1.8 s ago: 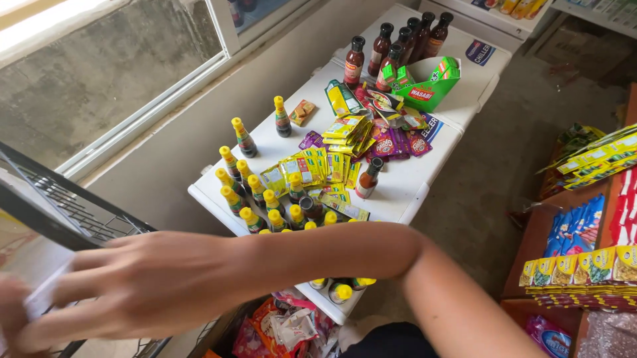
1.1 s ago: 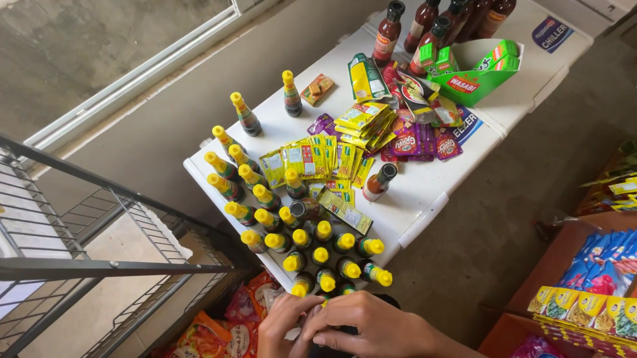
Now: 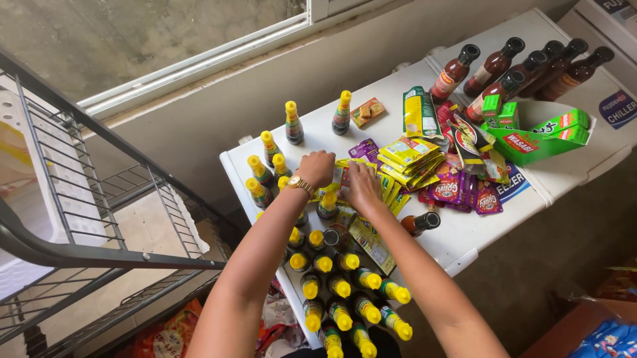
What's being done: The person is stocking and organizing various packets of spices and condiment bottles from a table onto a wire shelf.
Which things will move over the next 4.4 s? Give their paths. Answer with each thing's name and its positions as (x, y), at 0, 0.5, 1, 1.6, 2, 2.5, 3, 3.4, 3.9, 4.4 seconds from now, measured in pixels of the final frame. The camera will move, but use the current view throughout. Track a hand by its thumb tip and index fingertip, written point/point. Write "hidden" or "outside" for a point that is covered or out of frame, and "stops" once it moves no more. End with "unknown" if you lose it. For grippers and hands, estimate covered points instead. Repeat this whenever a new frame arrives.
stack of yellow Knorr seasoning packets: (338, 177) (341, 173) (363, 157) (302, 234) (232, 308) outside outside outside outside (7, 165)
left hand: (326, 168)/(328, 166) (334, 167)/(333, 160) (337, 162)/(336, 159) (291, 262)/(291, 235) (179, 342)/(206, 314) outside outside outside outside outside
right hand: (339, 194)/(352, 162) (354, 176)/(358, 168) (378, 167)/(383, 151) (324, 242)/(325, 211) (248, 311)/(248, 290) outside/(188, 349) outside outside outside (12, 153)/outside

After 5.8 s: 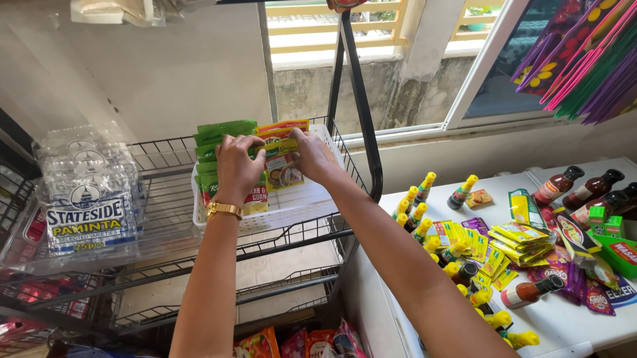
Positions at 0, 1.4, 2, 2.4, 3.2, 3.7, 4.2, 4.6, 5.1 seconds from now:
stack of yellow Knorr seasoning packets: (283, 166) (254, 174) (254, 174) (254, 174) (254, 174) (254, 174) hidden hidden hidden
yellow Knorr seasoning packets: hidden (483, 241) (457, 244) (469, 237) (489, 224) (480, 219) (270, 167) stops
left hand: (264, 151)/(262, 146) (485, 217)/(490, 212) (445, 235)/(445, 235) (462, 234)/(463, 226) (482, 219)/(478, 215) (474, 226)/(473, 217) (246, 162)/(242, 155) stops
right hand: (292, 156)/(293, 138) (501, 215)/(497, 210) (452, 251)/(468, 237) (466, 245)/(483, 232) (502, 228)/(502, 221) (495, 218)/(493, 207) (286, 159)/(292, 156) (283, 163)/(282, 156) (279, 193)/(282, 188)

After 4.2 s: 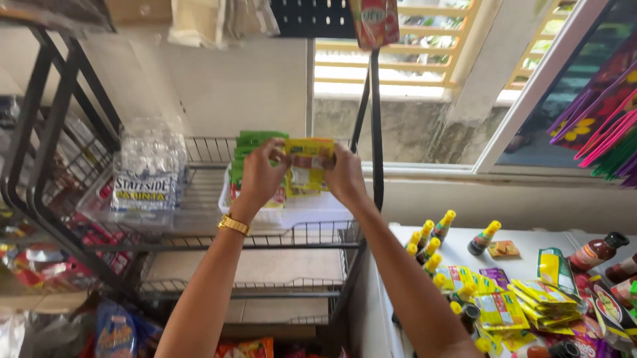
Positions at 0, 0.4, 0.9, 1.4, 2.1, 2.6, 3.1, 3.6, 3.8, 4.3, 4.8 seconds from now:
yellow Knorr seasoning packets: (309, 165) (307, 171) (309, 171) (312, 170) (281, 169) (281, 169) (281, 169) (281, 169) (281, 169) hidden hidden
yellow Knorr sinigang mix packet: hidden hidden hidden hidden hidden (504, 300) (496, 306) (536, 299) (527, 254) (313, 176) (283, 169)
left hand: (290, 152)/(288, 146) (288, 156)/(284, 152) (288, 153)/(285, 149) (290, 154)/(287, 150) (382, 183)/(387, 175) (522, 279)/(520, 277) (499, 299)/(493, 292) (524, 299)/(527, 292) (509, 245)/(509, 232) (292, 164)/(289, 156) (263, 163)/(259, 157)
right hand: (324, 157)/(329, 156) (320, 164)/(320, 159) (311, 189)/(315, 185) (316, 197)/(311, 189) (440, 215)/(432, 194) (522, 291)/(522, 286) (505, 304)/(506, 305) (539, 295)/(530, 291) (535, 267)/(528, 263) (329, 180)/(331, 178) (298, 173)/(306, 174)

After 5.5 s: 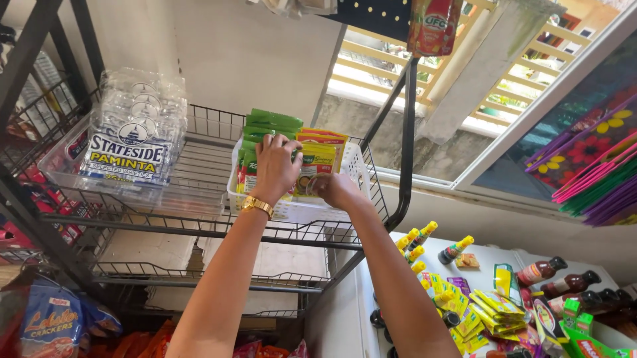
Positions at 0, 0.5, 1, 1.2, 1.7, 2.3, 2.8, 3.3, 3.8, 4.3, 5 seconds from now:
yellow Knorr sinigang mix packet: hidden hidden hidden (502, 294) (466, 305) (462, 311) (514, 301) (510, 263) (363, 185) (321, 179) (323, 183)
left hand: (301, 156)/(300, 148) (304, 157)/(303, 152) (332, 144)/(334, 142) (454, 192)/(468, 188) (479, 298)/(477, 293) (453, 299)/(454, 288) (513, 288)/(516, 282) (510, 256)/(510, 240) (365, 204)/(366, 183) (308, 167)/(312, 160) (313, 168)/(310, 161)
right hand: (316, 192)/(314, 189) (328, 191)/(322, 189) (528, 283)/(519, 271) (547, 305)/(539, 298) (479, 315)/(484, 306) (467, 323)/(481, 312) (516, 306)/(517, 303) (533, 267)/(527, 267) (385, 189)/(386, 174) (339, 177)/(338, 177) (323, 207)/(323, 204)

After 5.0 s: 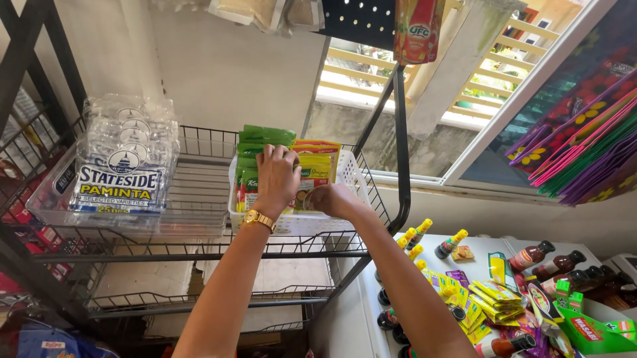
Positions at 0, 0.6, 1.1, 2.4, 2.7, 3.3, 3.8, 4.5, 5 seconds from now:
yellow Knorr sinigang mix packet: (312, 183) (313, 181) (312, 183) (281, 192) stops
yellow Knorr packet with purple label: hidden hidden hidden (450, 291) (450, 294) (477, 267) (468, 246) (283, 190) (279, 178)
left hand: (300, 169)/(297, 162) (302, 168)/(299, 160) (304, 170)/(301, 162) (433, 291)/(433, 285) (434, 304)/(435, 289) (468, 267)/(465, 263) (457, 236)/(457, 227) (272, 169)/(269, 169) (267, 162)/(264, 162)
right hand: (314, 205)/(313, 203) (313, 211)/(305, 204) (316, 208)/(310, 204) (456, 303)/(458, 296) (456, 300)/(453, 297) (477, 282)/(476, 276) (469, 257)/(467, 250) (302, 195)/(306, 197) (290, 203)/(281, 198)

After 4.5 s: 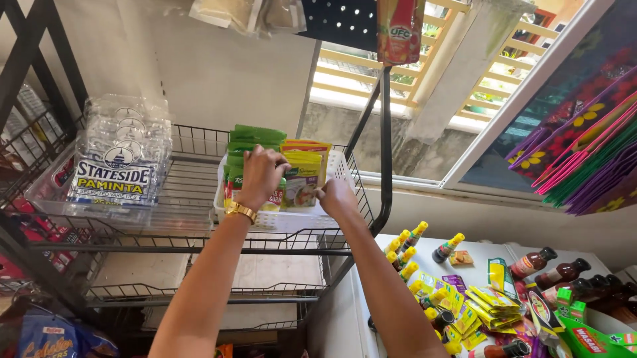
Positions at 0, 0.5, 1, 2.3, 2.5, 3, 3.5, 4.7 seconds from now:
yellow Knorr seasoning sachet: (471, 296) (471, 296) (471, 296) (471, 296) (471, 296) (471, 296) (471, 296) (459, 280)
left hand: (291, 167)/(288, 166) (286, 160)/(283, 159) (294, 169)/(291, 167) (295, 164)/(293, 162) (296, 167)/(295, 165) (325, 175)/(324, 173) (532, 249)/(544, 242) (449, 284)/(448, 277)
right hand: (319, 193)/(322, 195) (307, 201)/(298, 196) (317, 196)/(314, 189) (319, 213)/(303, 207) (319, 213)/(304, 207) (328, 202)/(322, 192) (532, 258)/(525, 249) (481, 299)/(477, 289)

